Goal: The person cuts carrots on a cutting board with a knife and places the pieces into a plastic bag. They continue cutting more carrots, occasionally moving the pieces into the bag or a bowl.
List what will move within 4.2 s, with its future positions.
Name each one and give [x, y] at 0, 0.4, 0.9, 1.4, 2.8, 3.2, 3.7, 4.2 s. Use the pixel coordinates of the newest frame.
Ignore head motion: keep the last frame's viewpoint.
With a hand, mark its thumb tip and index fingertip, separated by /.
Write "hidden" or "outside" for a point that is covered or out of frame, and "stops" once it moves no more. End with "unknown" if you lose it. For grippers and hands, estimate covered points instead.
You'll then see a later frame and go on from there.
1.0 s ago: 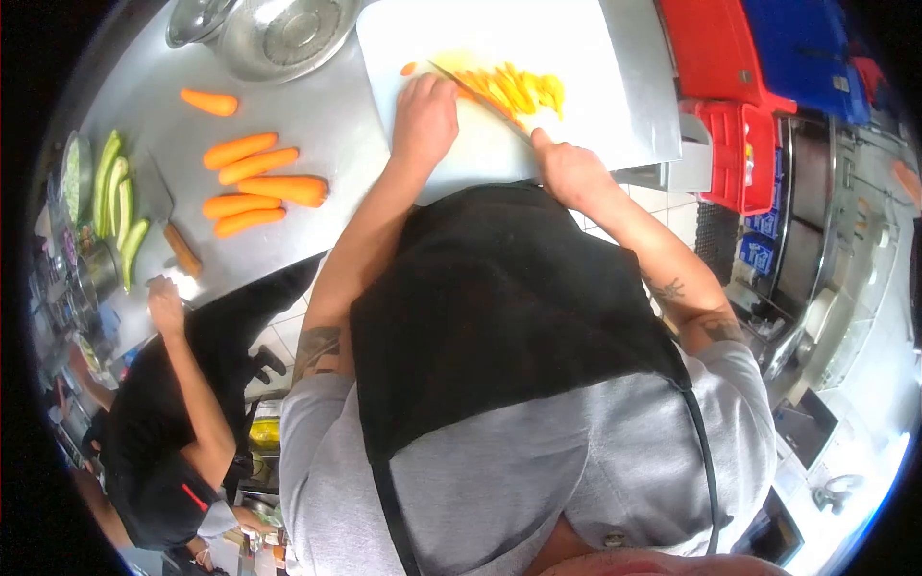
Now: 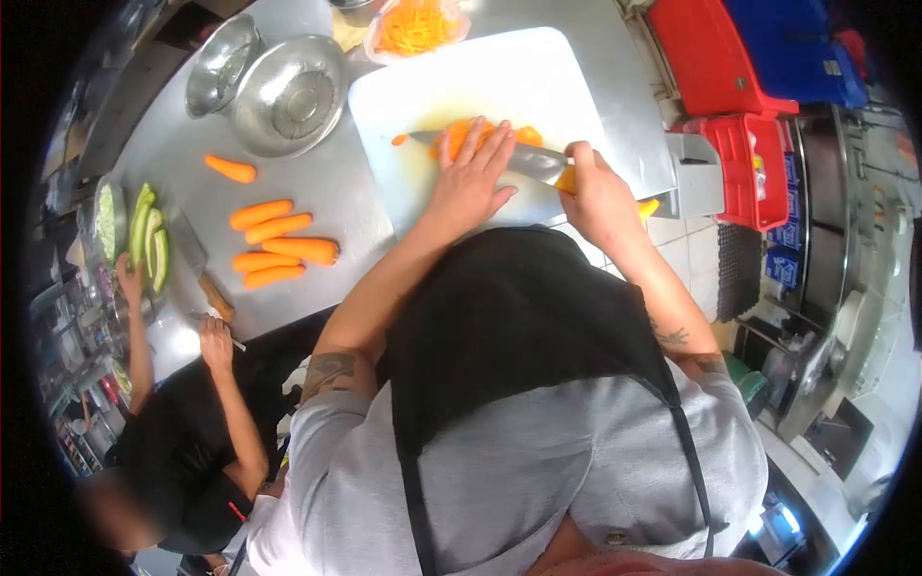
chef's knife with yellow handle: [533, 161] [600, 162] [543, 154] [496, 137] [562, 117] [581, 109] [581, 133] [532, 181]
large bunch of carrot sticks: [483, 140] [499, 141] [507, 135] [480, 125] [412, 29] stops
small bunch of carrot sticks: hidden hidden [472, 148] [472, 148] [472, 148] [489, 152] [495, 148] [482, 157]
left hand: [510, 193]/[509, 137] [505, 163]/[463, 107] [540, 139]/[511, 101] [462, 103]/[470, 94] [470, 125]/[436, 95] [508, 160]/[499, 120] [482, 127]/[445, 93] [479, 181]/[467, 137]
right hand: [576, 184]/[574, 157] [641, 204]/[650, 185] [560, 200]/[565, 194] [508, 184]/[509, 164] [594, 162]/[586, 142] [607, 146]/[600, 129] [605, 177]/[600, 160] [554, 227]/[549, 203]

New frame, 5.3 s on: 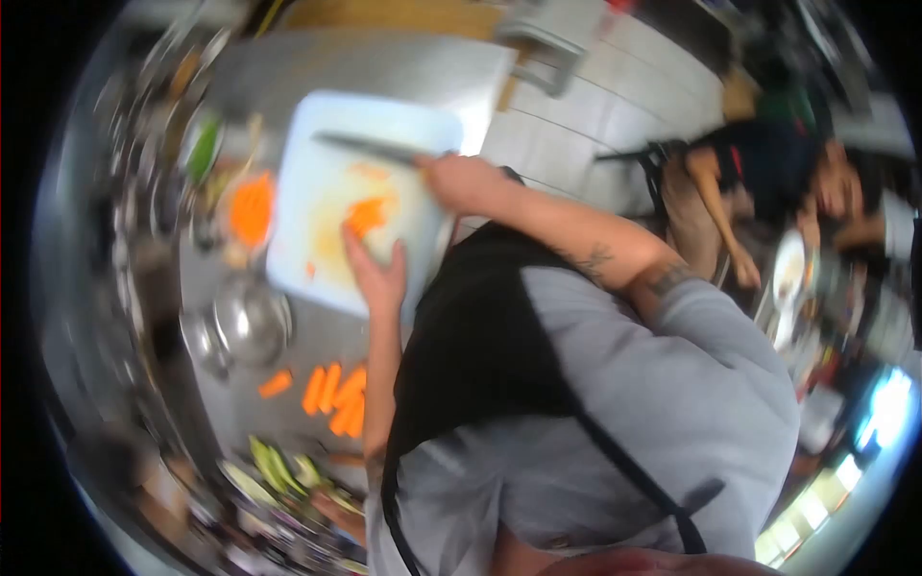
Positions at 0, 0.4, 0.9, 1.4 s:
chef's knife with yellow handle: [403, 154] [393, 191] [389, 205] [330, 225]
small bunch of carrot sticks: [366, 216] [366, 221] [373, 214] [304, 231]
left hand: [397, 243]/[345, 228] [384, 221]/[337, 231] [372, 199]/[342, 212] [295, 218]/[276, 217]
right hand: [437, 184]/[427, 169] [434, 187]/[429, 181] [431, 203]/[437, 200] [375, 233]/[378, 231]

